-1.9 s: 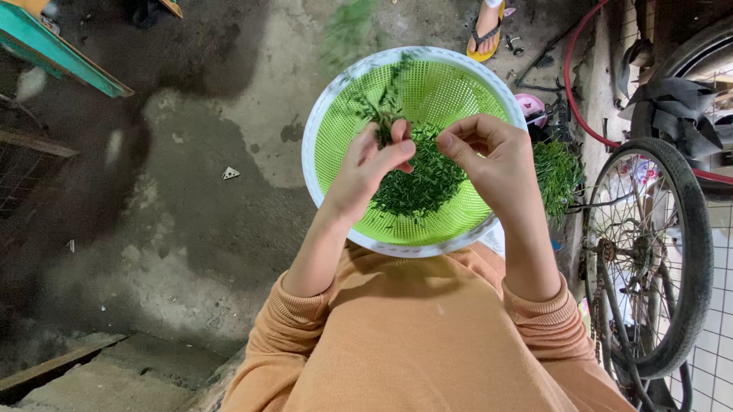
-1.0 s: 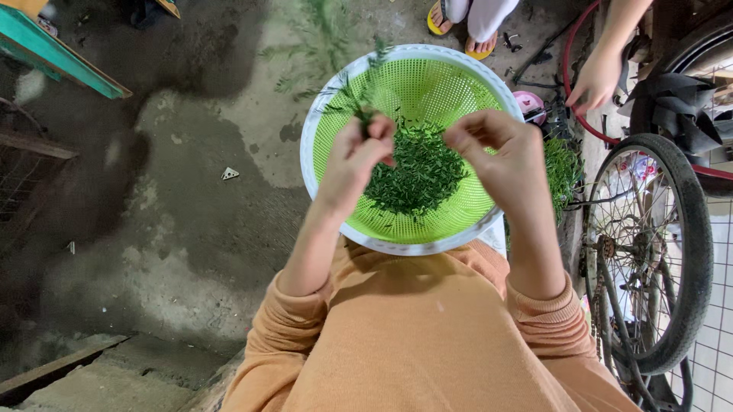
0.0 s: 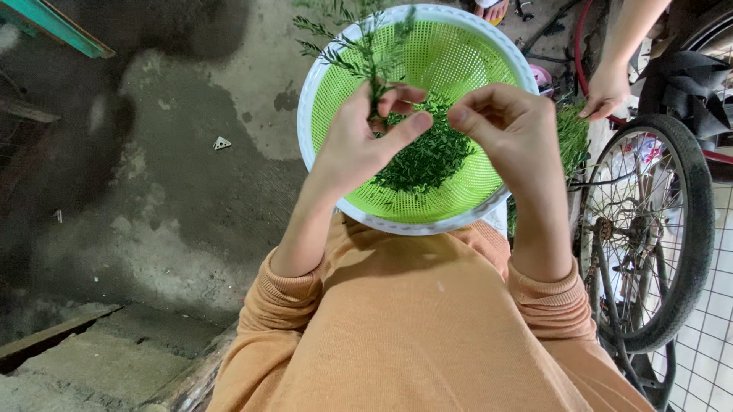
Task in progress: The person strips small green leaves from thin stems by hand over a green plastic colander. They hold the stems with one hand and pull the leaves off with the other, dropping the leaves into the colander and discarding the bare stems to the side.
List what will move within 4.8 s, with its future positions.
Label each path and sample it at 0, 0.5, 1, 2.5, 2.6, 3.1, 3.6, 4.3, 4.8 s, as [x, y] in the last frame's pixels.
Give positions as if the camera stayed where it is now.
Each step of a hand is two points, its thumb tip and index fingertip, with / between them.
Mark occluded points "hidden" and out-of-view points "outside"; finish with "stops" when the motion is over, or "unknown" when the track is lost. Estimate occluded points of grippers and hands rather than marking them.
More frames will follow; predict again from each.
leafy green sprig: [369, 57] [372, 61] [327, 57] [394, 133] [390, 139] [393, 121] [391, 141] [384, 121] [375, 129]
left hand: [425, 120]/[383, 115] [426, 124]/[401, 119] [352, 69]/[387, 93] [402, 97]/[398, 91] [403, 97]/[400, 89] [417, 108]/[413, 106] [410, 106]/[415, 97] [419, 114]/[414, 110] [417, 119]/[413, 106]
right hand: [454, 113]/[458, 109] [448, 113]/[452, 110] [553, 84]/[554, 78] [414, 128]/[417, 88] [412, 126]/[410, 106] [430, 119]/[430, 112] [441, 114]/[439, 109] [443, 109]/[442, 105] [453, 112]/[450, 109]

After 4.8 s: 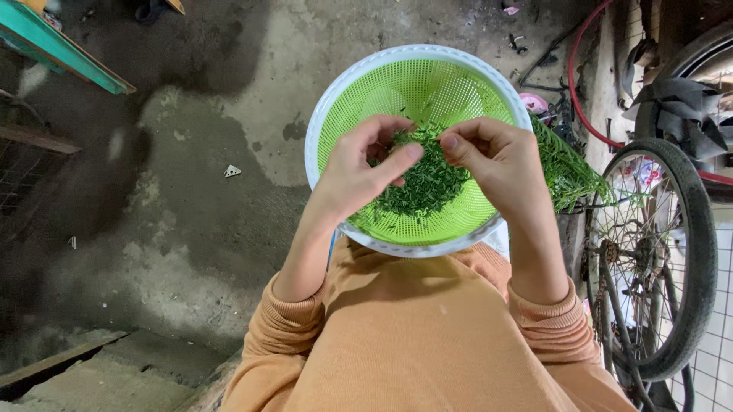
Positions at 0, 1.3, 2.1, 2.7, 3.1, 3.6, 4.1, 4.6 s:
leafy green sprig: [378, 158] [374, 172] [386, 145] [412, 158] [408, 201] [455, 204] [475, 213] [466, 210]
left hand: [416, 148]/[412, 136] [398, 126]/[397, 126] [415, 132]/[413, 136] [430, 148]/[415, 137] [419, 131]/[410, 127] [404, 125]/[406, 110] [427, 146]/[427, 131] [431, 153]/[423, 131]
right hand: [450, 140]/[447, 137] [432, 146]/[434, 124] [435, 144]/[440, 136] [438, 133]/[428, 117] [418, 159]/[414, 129] [443, 146]/[438, 123] [438, 141]/[439, 123] [448, 124]/[448, 133]

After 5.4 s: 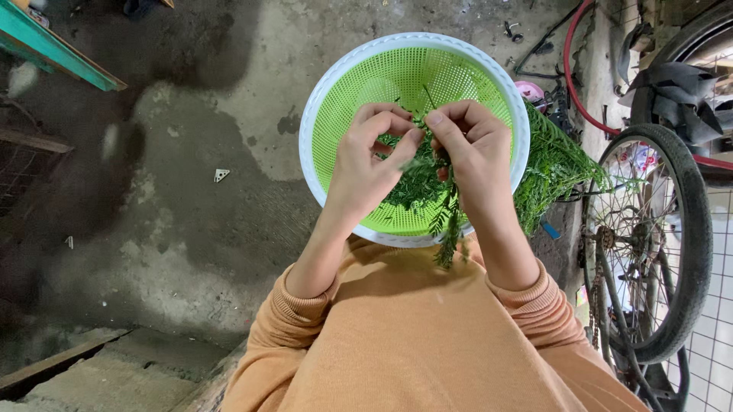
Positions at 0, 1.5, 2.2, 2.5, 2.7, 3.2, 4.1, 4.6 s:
leafy green sprig: [450, 197] [447, 192] [472, 197] [474, 200] [473, 201] [489, 191] [502, 130] [417, 48]
left hand: [416, 138]/[414, 136] [411, 133]/[411, 129] [407, 134]/[402, 133] [417, 142]/[409, 135] [419, 143]/[410, 136] [412, 139]/[406, 128] [410, 153]/[418, 125] [383, 126]/[393, 106]
right hand: [435, 116]/[433, 121] [423, 117]/[419, 118] [430, 131]/[429, 119] [424, 137]/[430, 133] [430, 135]/[435, 134] [460, 109]/[459, 111] [433, 155]/[422, 143] [460, 110]/[461, 86]

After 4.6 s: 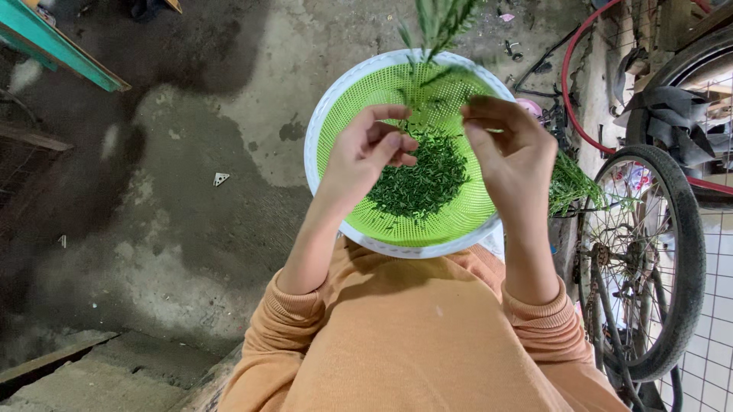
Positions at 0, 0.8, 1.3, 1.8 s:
leafy green sprig: [429, 63] [443, 77] [426, 76] [435, 83]
left hand: [393, 137]/[403, 118] [410, 129]/[414, 134] [408, 125]/[405, 135] [415, 130]/[411, 135]
right hand: [471, 125]/[472, 102] [441, 139]/[443, 128] [458, 128]/[463, 115] [439, 136]/[446, 133]

